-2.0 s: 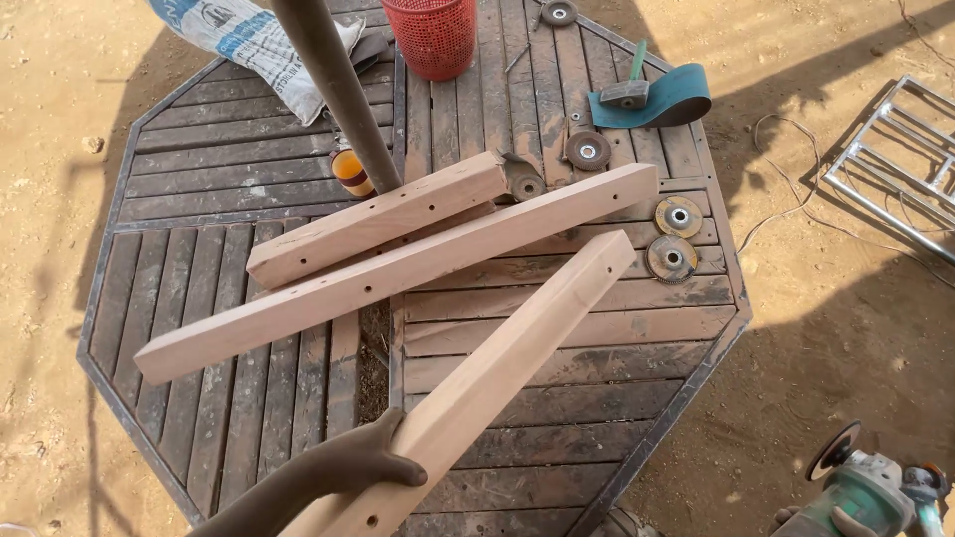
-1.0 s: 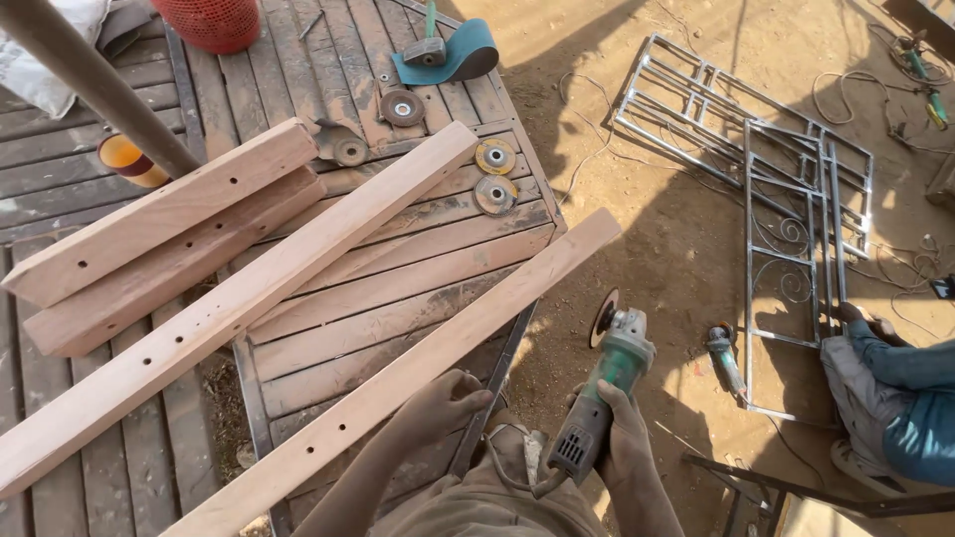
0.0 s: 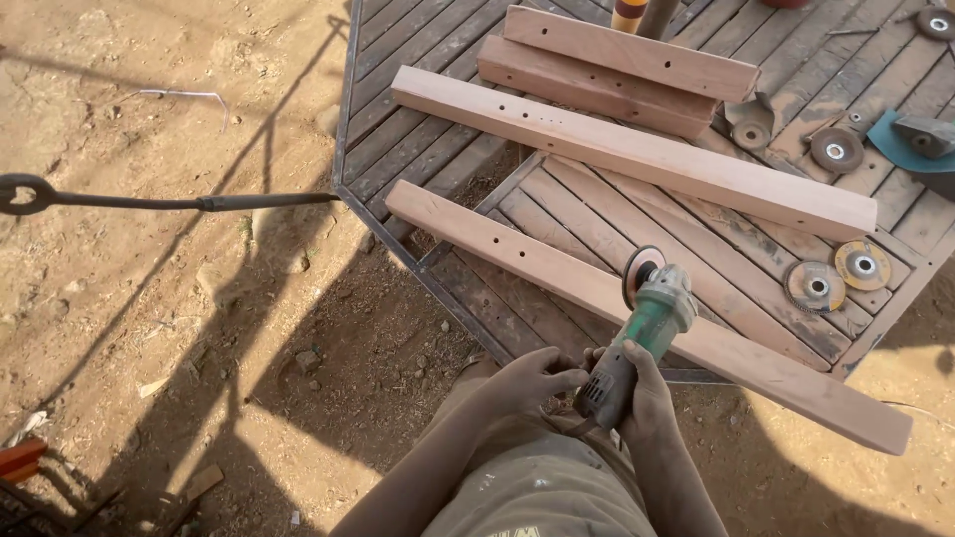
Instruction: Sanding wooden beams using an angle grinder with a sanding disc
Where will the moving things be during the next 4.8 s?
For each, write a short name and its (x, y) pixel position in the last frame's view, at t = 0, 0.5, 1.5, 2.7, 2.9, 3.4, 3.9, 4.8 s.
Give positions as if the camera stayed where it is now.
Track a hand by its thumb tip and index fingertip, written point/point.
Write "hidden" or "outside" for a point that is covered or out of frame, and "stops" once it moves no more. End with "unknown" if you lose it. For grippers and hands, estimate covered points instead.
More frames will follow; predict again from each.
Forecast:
green angle grinder with sanding disc: (646, 328) (622, 333) (433, 243) (381, 240) (443, 267) (450, 248) (468, 252) (423, 217)
left hand: (588, 374)/(575, 375) (536, 366)/(534, 373) (401, 303)/(404, 304) (387, 320)/(393, 313) (394, 339)/(416, 325) (413, 301)/(414, 306) (414, 283)/(418, 286) (371, 249)/(366, 244)
right hand: (622, 344)/(601, 352) (596, 347)/(597, 350) (393, 245)/(427, 260) (348, 245)/(381, 250) (397, 263)/(435, 281) (409, 254)/(446, 269) (433, 261)/(468, 279) (403, 236)/(437, 234)

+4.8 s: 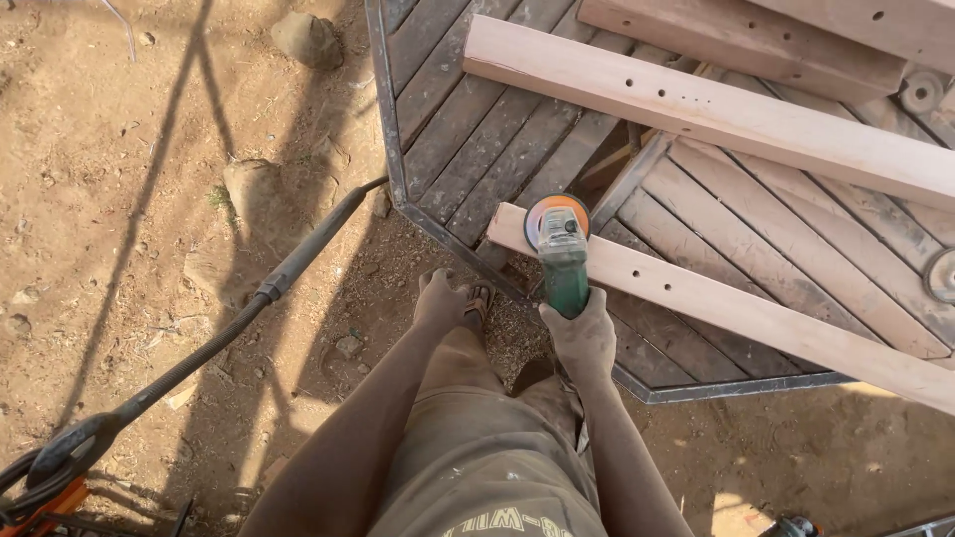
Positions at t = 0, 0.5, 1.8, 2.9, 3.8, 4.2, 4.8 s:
green angle grinder with sanding disc: (566, 277) (699, 342) (950, 440) (912, 451) (869, 443) (663, 355) (567, 311)
long wooden beam with drilled holes: (742, 313) (742, 313) (790, 333) (736, 315) (757, 324) (744, 317) (744, 317)
left hand: (472, 293)/(456, 280) (464, 286)/(451, 281) (629, 340)/(621, 296) (615, 324)/(607, 292) (641, 325)/(630, 297) (475, 270)/(463, 257) (394, 281)/(383, 273)
right hand: (550, 309)/(584, 297) (657, 350)/(691, 367) (905, 432)/(939, 462) (872, 464)/(909, 474) (834, 452)/(869, 464) (642, 384)/(679, 371) (553, 343)/(593, 321)

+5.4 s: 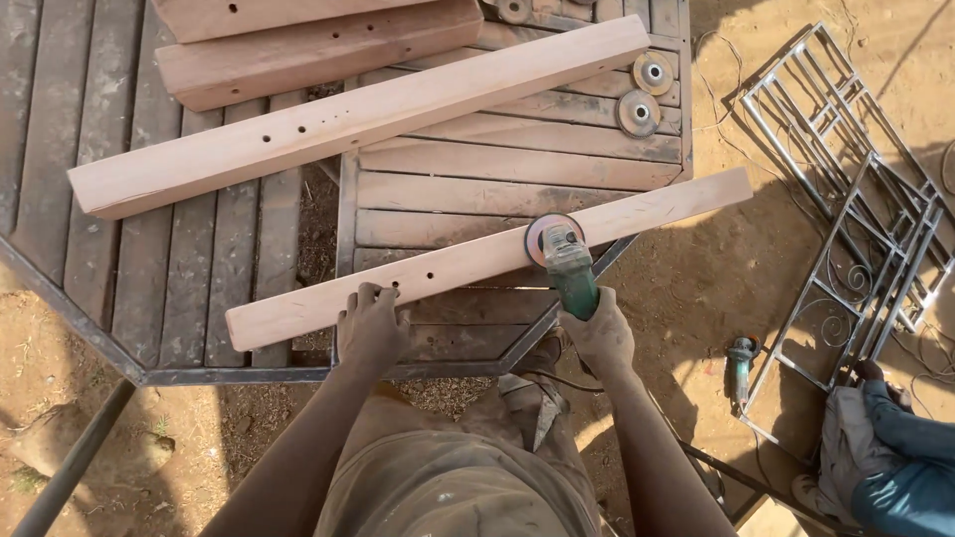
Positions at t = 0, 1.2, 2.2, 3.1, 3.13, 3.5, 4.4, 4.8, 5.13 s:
green angle grinder with sanding disc: (575, 283) (709, 256) (737, 228) (670, 241) (677, 237) (796, 217) (587, 291) (771, 243) (802, 221)
left hand: (404, 316)/(395, 300) (538, 283)/(500, 252) (541, 279)/(502, 246) (537, 279)/(505, 250) (537, 278)/(506, 250) (537, 280)/(506, 251) (419, 342)/(394, 320) (494, 299)/(466, 280) (528, 295)/(501, 277)
right hand: (563, 312)/(593, 294) (718, 288)/(729, 256) (736, 256)/(753, 234) (680, 275)/(689, 236) (689, 269)/(699, 234) (777, 233)/(809, 232) (593, 326)/(609, 286) (755, 265)/(783, 257) (779, 244)/(811, 236)

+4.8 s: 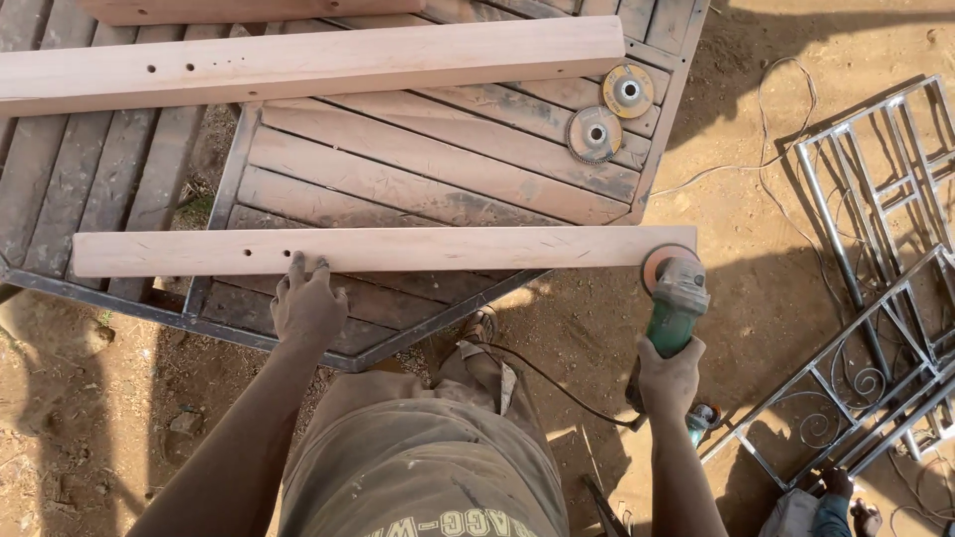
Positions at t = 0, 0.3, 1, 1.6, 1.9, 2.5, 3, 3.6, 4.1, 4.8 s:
green angle grinder with sanding disc: (671, 321) (713, 308) (680, 320) (625, 337) (712, 334) (606, 323) (772, 310) (750, 403) (684, 342) (429, 287)
long wooden beam with drilled holes: (385, 249) (382, 248) (373, 252) (369, 253) (371, 250) (368, 253) (371, 251) (427, 256) (440, 235) (420, 240)
left hand: (340, 293)/(322, 265) (381, 298)/(364, 272) (395, 299)/(372, 275) (394, 303)/(367, 278) (393, 300)/(365, 277) (396, 300)/(366, 276) (402, 299)/(372, 273) (469, 279)/(467, 238) (481, 263)/(469, 231) (446, 385)/(434, 362)
right hand: (642, 340)/(682, 340) (675, 326)/(721, 327) (659, 346)/(697, 331) (614, 371)/(643, 348) (682, 349)/(716, 348) (604, 360)/(629, 327) (736, 318)/(766, 325) (729, 422)/(724, 416) (664, 359)/(669, 355) (401, 320)/(419, 313)

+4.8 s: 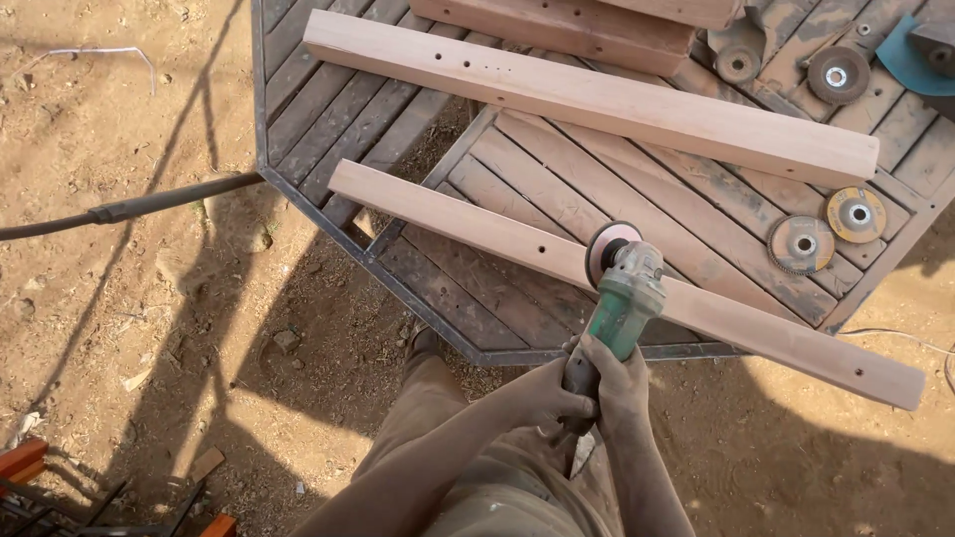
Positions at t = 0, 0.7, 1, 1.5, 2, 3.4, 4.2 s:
green angle grinder with sanding disc: (616, 319) (351, 212) (388, 233) (447, 249) (347, 218) (570, 346) (558, 314)
long wooden beam with drilled holes: (609, 274) (609, 274) (609, 274) (609, 274) (609, 274) (609, 274) (576, 259)
left hand: (603, 418)/(587, 390) (364, 275)/(371, 269) (391, 303)/(395, 290) (423, 320)/(434, 301) (347, 291)/(354, 280) (462, 356)/(473, 339) (436, 255)/(438, 214)
right hand: (579, 338)/(592, 339) (320, 239)/(366, 228) (349, 253)/(395, 251) (408, 256)/(438, 269) (317, 244)/(365, 240) (538, 342)/(559, 359) (526, 337)/(565, 331)

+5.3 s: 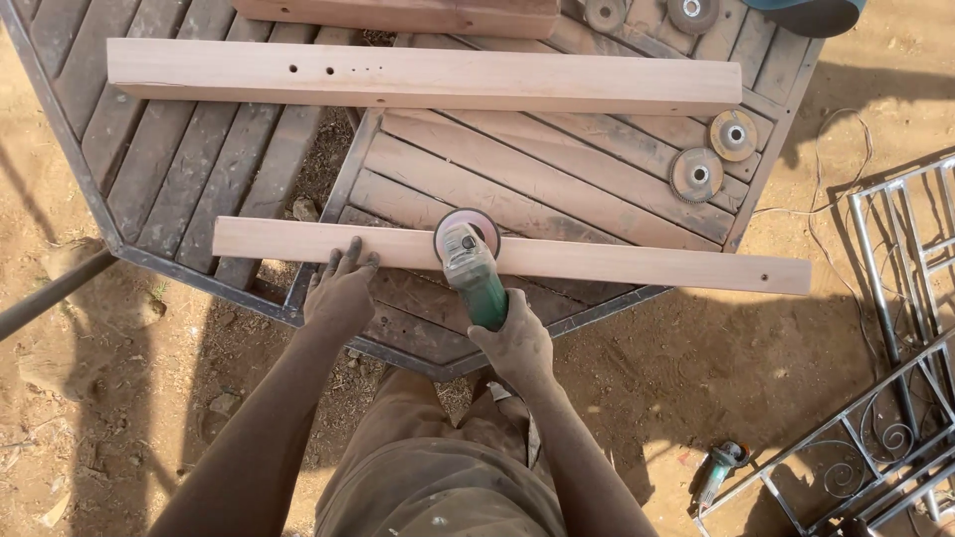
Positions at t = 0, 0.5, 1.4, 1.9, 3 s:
green angle grinder with sanding disc: (482, 291) (754, 322) (796, 343) (781, 350) (687, 320)
long wooden beam with drilled holes: (507, 255) (519, 257) (579, 264) (566, 267) (559, 268)
left hand: (366, 297)/(375, 259) (372, 297)/(373, 259) (570, 321)/(556, 268) (555, 319)/(543, 266) (556, 313)/(543, 268)
right hand: (476, 330)/(502, 297) (727, 336)/(753, 338) (773, 364)/(799, 357) (757, 374)/(785, 367) (688, 358)/(702, 330)

